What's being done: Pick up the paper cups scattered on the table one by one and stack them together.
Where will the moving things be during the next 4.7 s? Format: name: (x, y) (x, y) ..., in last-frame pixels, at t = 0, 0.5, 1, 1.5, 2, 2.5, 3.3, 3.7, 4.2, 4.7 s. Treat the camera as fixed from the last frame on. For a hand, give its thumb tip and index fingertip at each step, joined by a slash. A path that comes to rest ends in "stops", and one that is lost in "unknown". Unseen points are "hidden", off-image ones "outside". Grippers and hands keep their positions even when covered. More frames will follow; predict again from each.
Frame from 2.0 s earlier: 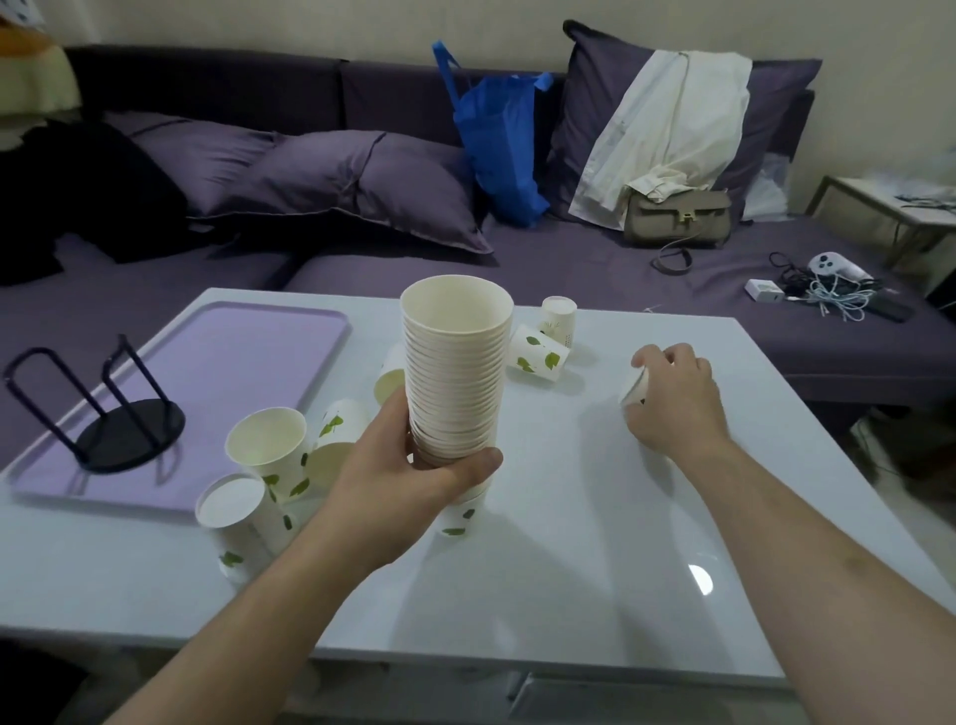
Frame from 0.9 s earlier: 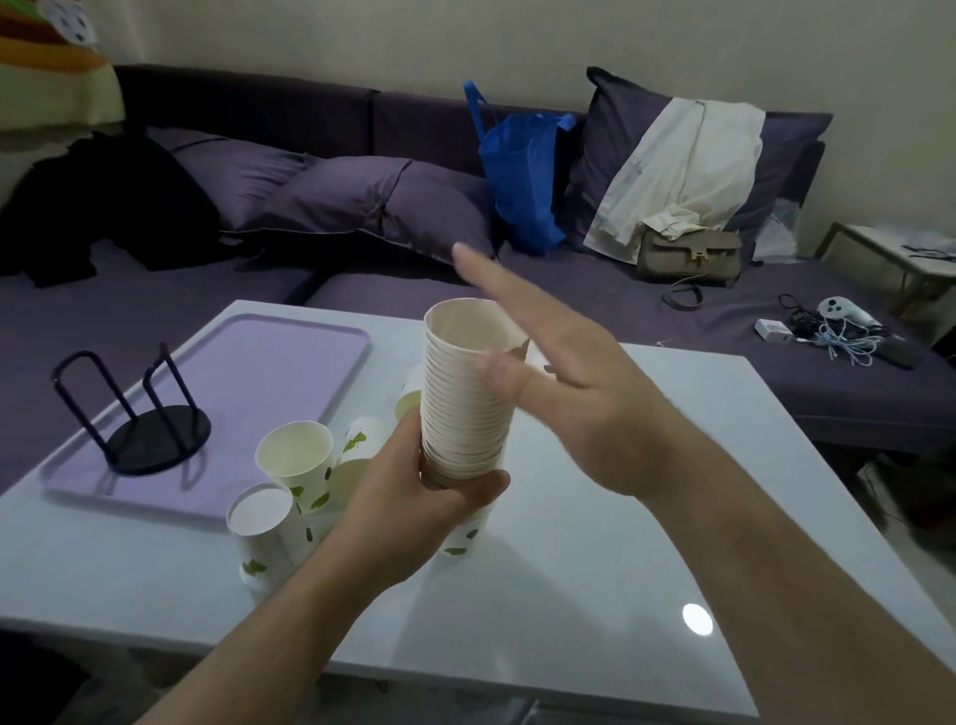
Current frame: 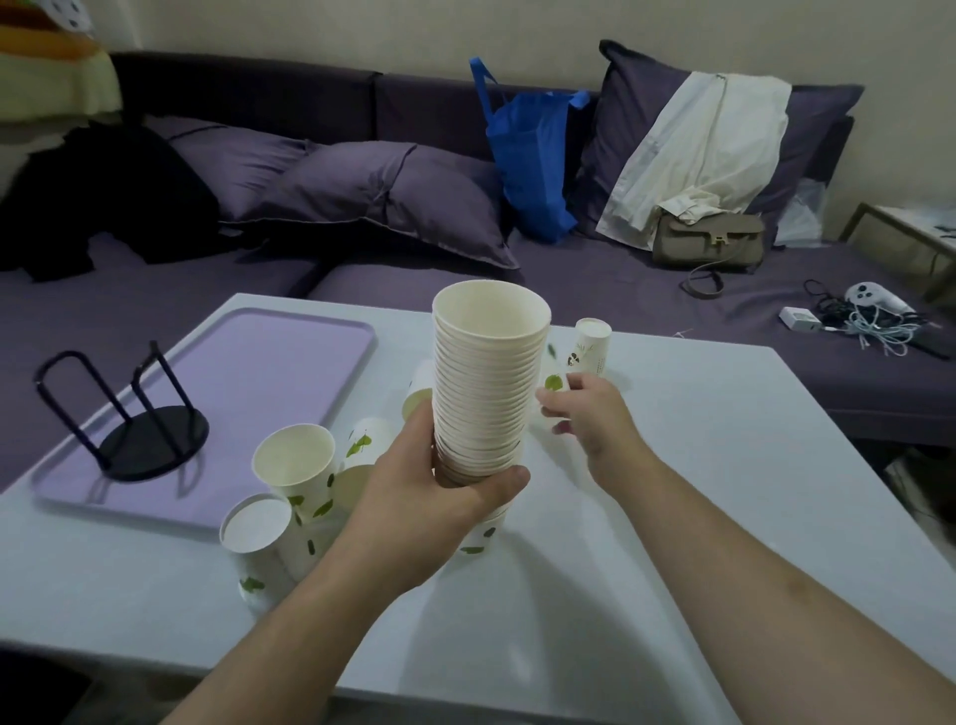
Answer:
tall stack of paper cups: (484, 416) (489, 423) (485, 420) (494, 398) (505, 404) (501, 405) (514, 429) (504, 430) (510, 419) (510, 420)
leaf-print paper cup: (554, 371) (538, 194) (495, 305) hidden hidden hidden hidden hidden hidden hidden
leaf-print paper cup: (589, 347) (589, 347) (589, 347) (589, 347) (594, 352) (590, 413) hidden hidden hidden hidden
left hand: (515, 480)/(484, 416) (531, 484)/(490, 419) (517, 488)/(482, 422) (531, 462)/(495, 405) (541, 474)/(506, 406) (536, 477)/(504, 411) (547, 496)/(508, 437) (545, 491)/(502, 429) (547, 481)/(508, 427) (551, 518)/(484, 400)
right hand: (539, 395)/(547, 389) (537, 286)/(526, 223) (576, 339)/(557, 282) (593, 380)/(603, 311) (597, 378)/(593, 354) (576, 384)/(592, 368) (537, 296)/(604, 94) (531, 320)/(500, 180) (523, 340)/(487, 244) (516, 460)/(584, 335)

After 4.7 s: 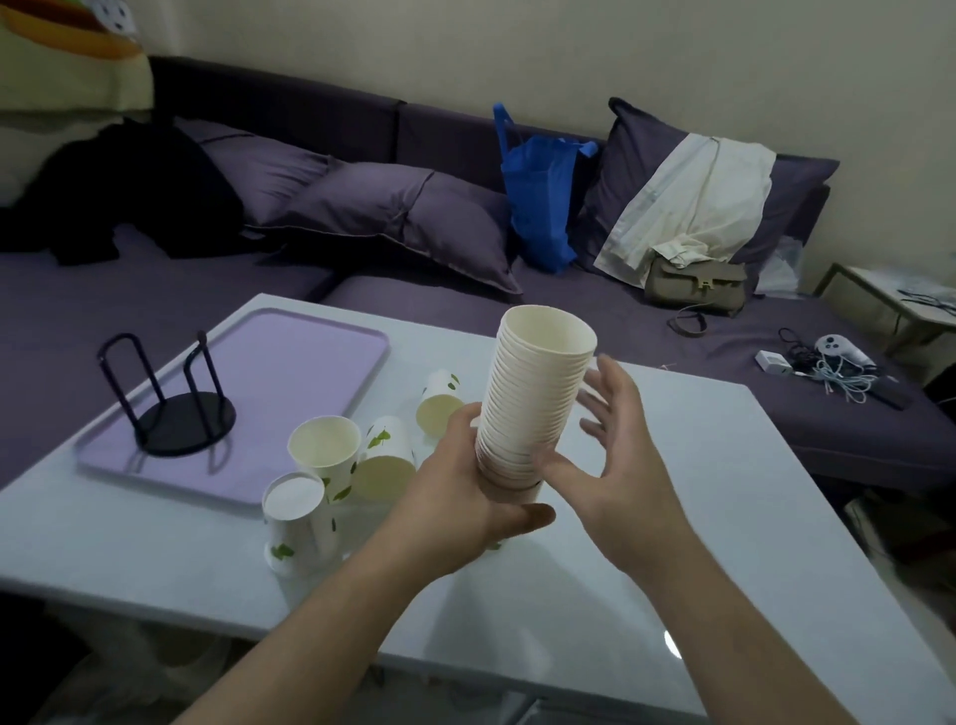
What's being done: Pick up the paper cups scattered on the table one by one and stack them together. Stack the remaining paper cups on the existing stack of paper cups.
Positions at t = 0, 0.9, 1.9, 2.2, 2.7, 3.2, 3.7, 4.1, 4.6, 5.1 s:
leaf-print paper cup: (300, 522) (323, 472) hidden hidden hidden hidden hidden hidden hidden hidden
leaf-print paper cup: (327, 454) (327, 454) (327, 454) (327, 454) (331, 390) (517, 225) (557, 284) (550, 319) hidden hidden
left hand: (553, 506)/(501, 405) (328, 440)/(290, 402) (548, 434)/(523, 363) (447, 417)/(432, 366) (335, 392)/(330, 375) (496, 241)/(477, 244) (535, 313)/(529, 283) (562, 369)/(537, 266) (380, 403)/(412, 371) (348, 439)/(385, 417)
right hand: (529, 453)/(590, 357) (624, 484)/(641, 416) (512, 367)/(528, 272) (522, 366)/(559, 259) (526, 392)/(587, 280) (531, 362)/(586, 274) (532, 369)/(615, 219) (526, 387)/(584, 269) (511, 433)/(585, 305) (521, 441)/(566, 320)

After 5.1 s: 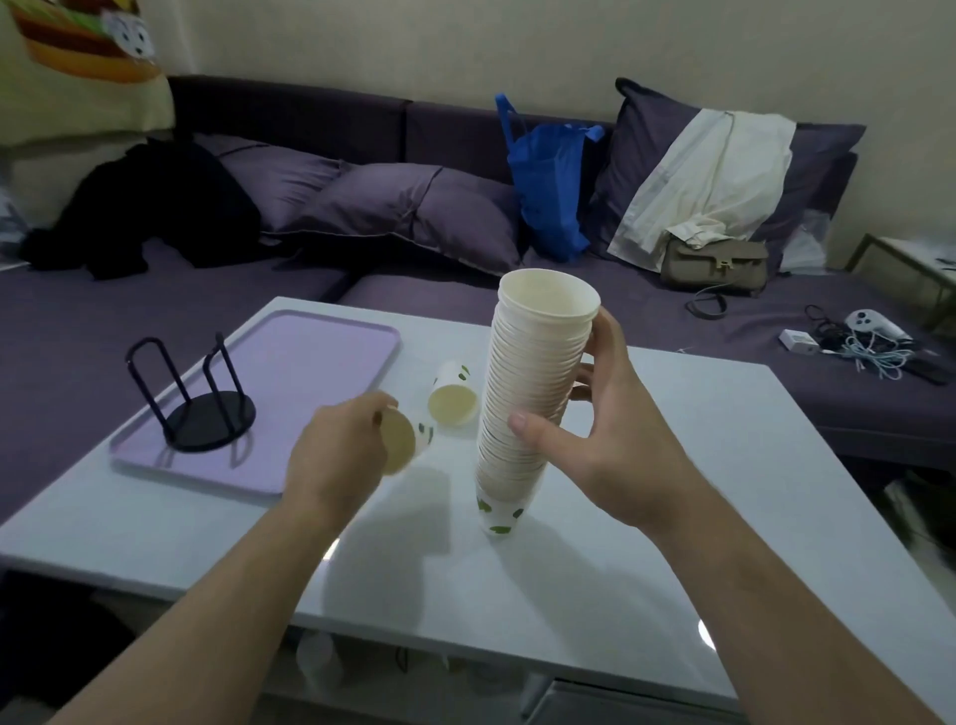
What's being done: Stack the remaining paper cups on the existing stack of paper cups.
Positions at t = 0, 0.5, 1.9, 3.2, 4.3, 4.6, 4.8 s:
leaf-print paper cup: (403, 438) (416, 202) hidden hidden hidden hidden hidden
leaf-print paper cup: (454, 393) (454, 393) (456, 396) (602, 165) hidden hidden hidden
left hand: (356, 429)/(392, 407) (369, 234)/(384, 241) (433, 428)/(452, 373) (541, 155)/(565, 59) (388, 302)/(394, 298) (248, 388)/(189, 377) (253, 433)/(193, 426)
right hand: (513, 421)/(555, 301) (541, 344)/(606, 144) (622, 341)/(614, 292) (597, 253)/(651, 106) (522, 365)/(594, 259) (516, 393)/(562, 309) (516, 390)/(559, 313)

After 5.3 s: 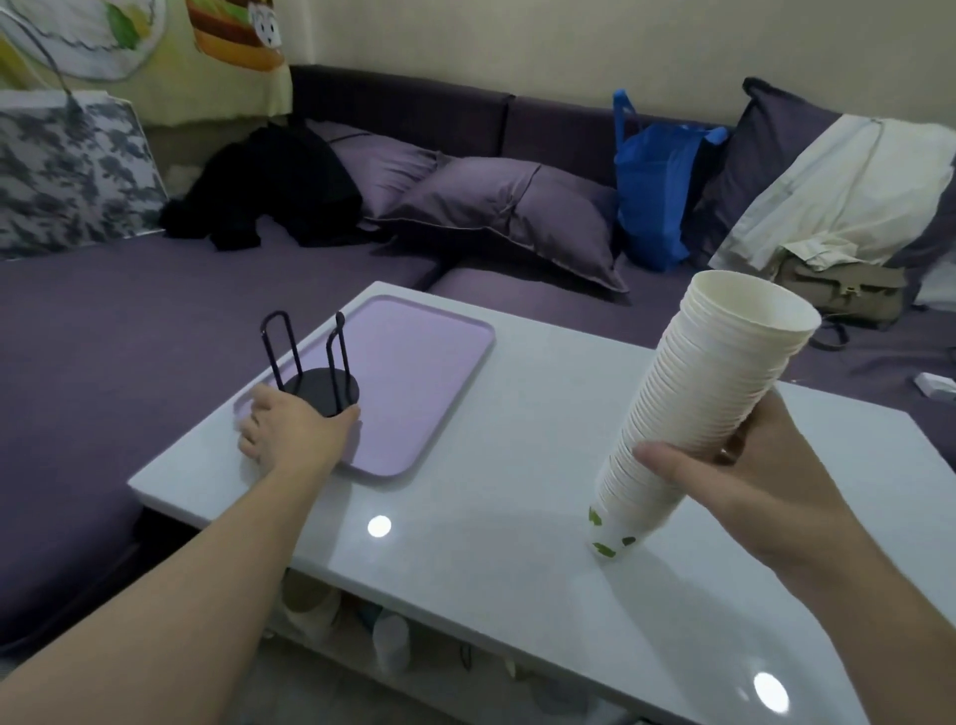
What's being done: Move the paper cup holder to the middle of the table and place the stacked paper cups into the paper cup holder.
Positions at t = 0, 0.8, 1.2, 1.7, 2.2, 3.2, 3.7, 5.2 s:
tall stack of paper cups: (684, 416) (681, 415) (680, 415) (676, 414) (676, 420) (687, 364) (737, 361) (572, 398)
black wire cup holder: (315, 375) (388, 353) (533, 459) (548, 486) (547, 488) (547, 488) (547, 488) (545, 507)
left hand: (354, 408)/(257, 396) (415, 383)/(364, 383) (559, 499)/(497, 477) (546, 519)/(498, 501) (513, 478)/(493, 423) (510, 280)/(546, 281) (535, 459)/(539, 377) (518, 499)/(548, 439)
right hand: (638, 456)/(683, 376) (621, 505)/(643, 445) (627, 501)/(645, 440) (632, 499)/(650, 440) (641, 523)/(665, 430) (785, 439)/(807, 399) (905, 310)/(934, 256) (571, 333)/(589, 213)

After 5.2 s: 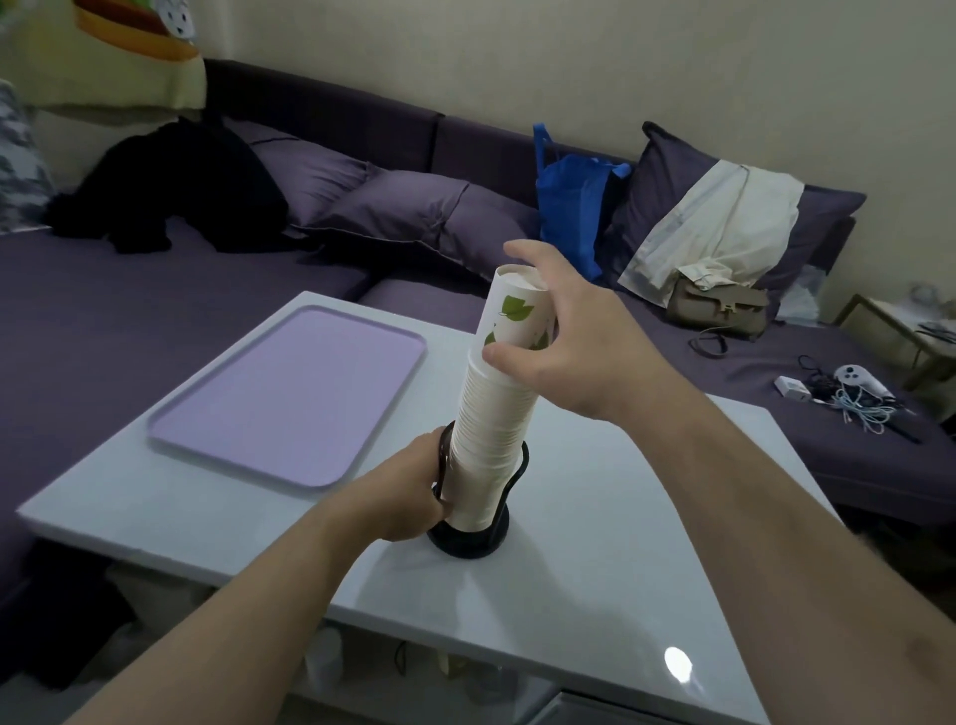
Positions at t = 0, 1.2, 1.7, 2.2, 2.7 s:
tall stack of paper cups: (494, 404) (405, 332) (310, 318) stops
black wire cup holder: (474, 505) (394, 449) (293, 423) (300, 421) (301, 421)
left hand: (449, 499)/(476, 442) (369, 458)/(378, 361) (278, 434)/(282, 353) (285, 435)/(283, 371) (283, 429)/(278, 364)
right hand: (492, 348)/(506, 244) (414, 482)/(408, 412) (310, 447)/(318, 393) (326, 442)/(320, 402) (328, 440)/(318, 404)

